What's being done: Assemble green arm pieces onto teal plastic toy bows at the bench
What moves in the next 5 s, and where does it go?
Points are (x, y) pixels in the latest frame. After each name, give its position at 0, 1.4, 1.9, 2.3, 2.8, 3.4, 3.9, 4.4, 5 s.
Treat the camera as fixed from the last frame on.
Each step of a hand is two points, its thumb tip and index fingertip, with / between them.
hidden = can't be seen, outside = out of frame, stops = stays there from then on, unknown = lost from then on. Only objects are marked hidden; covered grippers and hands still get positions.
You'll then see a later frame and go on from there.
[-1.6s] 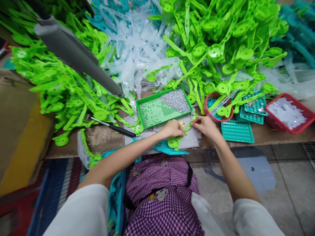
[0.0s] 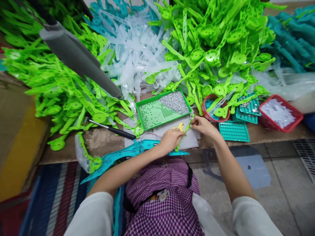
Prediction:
left hand: (182, 136)/(186, 134) (178, 138)/(180, 137) (177, 144)/(180, 141) (176, 145)/(180, 142) (173, 148)/(179, 142) (168, 144)/(175, 142) (167, 144)/(173, 143) (165, 144)/(171, 142) (159, 146)/(165, 146)
right hand: (191, 127)/(191, 125) (186, 132)/(185, 133) (185, 131)/(186, 132) (184, 132)/(186, 133) (185, 132)/(185, 132) (184, 133)/(185, 133) (181, 139)/(179, 137) (178, 141)/(175, 141) (178, 140)/(176, 141)

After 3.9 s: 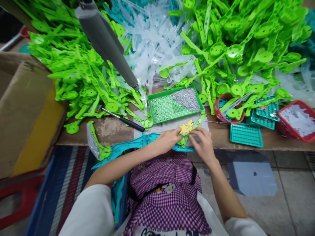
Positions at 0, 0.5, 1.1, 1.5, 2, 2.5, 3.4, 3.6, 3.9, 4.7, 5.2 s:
teal plastic toy bow: (145, 140) (145, 140) (144, 140) (143, 140) (144, 141) (145, 142) (145, 147) stops
left hand: (175, 139)/(181, 139) (174, 138)/(179, 138) (168, 140)/(173, 141) (167, 141)/(173, 142) (173, 149)/(179, 149) (166, 137)/(172, 139) (163, 137)/(170, 140) (164, 137)/(169, 141) (164, 136)/(169, 143) (163, 136)/(163, 142) (166, 140)/(162, 143)
right hand: (191, 135)/(189, 133) (187, 137)/(183, 137) (187, 137)/(184, 137) (179, 142)/(175, 140) (183, 140)/(181, 139) (182, 142)/(179, 142) (178, 137)/(181, 142) stops

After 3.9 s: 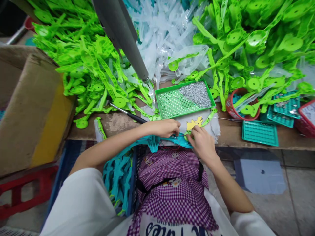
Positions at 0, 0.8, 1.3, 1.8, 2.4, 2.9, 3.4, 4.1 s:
left hand: (173, 132)/(178, 139) (172, 133)/(173, 139) (175, 136)/(171, 139) (177, 136)/(173, 140) (170, 131)/(177, 137) (194, 130)/(196, 127) (204, 127)/(203, 123) (203, 127)/(204, 122)
right hand: (187, 134)/(191, 139) (188, 134)/(191, 139) (188, 134)/(191, 138) (188, 134)/(191, 138) (209, 128)/(204, 128) (219, 127)/(215, 125) (209, 129)/(206, 123) (212, 128)/(207, 121)

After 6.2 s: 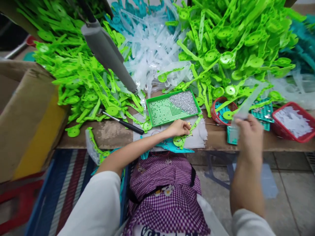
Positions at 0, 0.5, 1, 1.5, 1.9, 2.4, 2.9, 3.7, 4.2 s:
translucent plastic blade piece: (246, 107) (211, 134) (198, 133) (195, 135) (195, 134) (196, 133) (196, 133) stops
right hand: (235, 118)/(233, 115) (210, 134)/(211, 132) (197, 134)/(201, 132) (194, 133)/(197, 132) (194, 134)/(197, 132) (193, 132)/(198, 131) (193, 134)/(198, 131) (200, 131)/(201, 124) (199, 127)/(197, 117)

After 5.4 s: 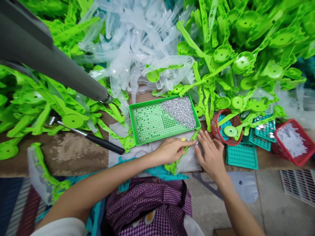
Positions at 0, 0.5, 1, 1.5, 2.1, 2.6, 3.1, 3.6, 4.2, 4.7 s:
teal plastic toy bow: (125, 176) (125, 176) (125, 176) (125, 176) (125, 176) (123, 174) (123, 174) (123, 177) (117, 203) (122, 215)
green plastic arm piece: (186, 149) (185, 148) (185, 148) (185, 148) (185, 148) (186, 151) (185, 151) (187, 154) (195, 163) (214, 172)
translucent plastic blade piece: (190, 154) (190, 154) (190, 154) (190, 154) (190, 154) (192, 156) (190, 156) (193, 159) (202, 165) (225, 177)
left hand: (184, 151)/(196, 141) (184, 154)/(193, 143) (167, 172)/(174, 155) outside (35, 209)/(54, 202) (60, 192)/(66, 190) (61, 193)/(68, 189) (60, 196)/(65, 191) outside outside
right hand: (197, 146)/(195, 134) (206, 150)/(204, 139) (182, 198)/(176, 193) (209, 163)/(207, 158) (179, 179)/(172, 180) (180, 177)/(177, 177) (178, 182)/(177, 181) (180, 179)/(176, 174) (182, 193)/(182, 178) (200, 207)/(199, 189)

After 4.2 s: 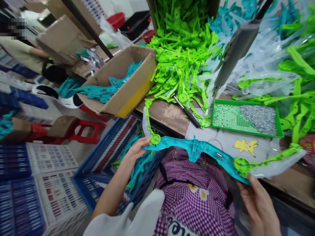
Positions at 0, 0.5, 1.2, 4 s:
teal plastic toy bow: (194, 148) (206, 152) (242, 130) outside
green plastic arm piece: (267, 162) (300, 177) outside outside
translucent plastic blade piece: (280, 167) outside outside outside
left hand: (152, 140)/(151, 140) (152, 138)/(155, 136) (171, 123)/(169, 121) outside
right hand: (248, 174)/(246, 167) (275, 188)/(271, 180) outside outside

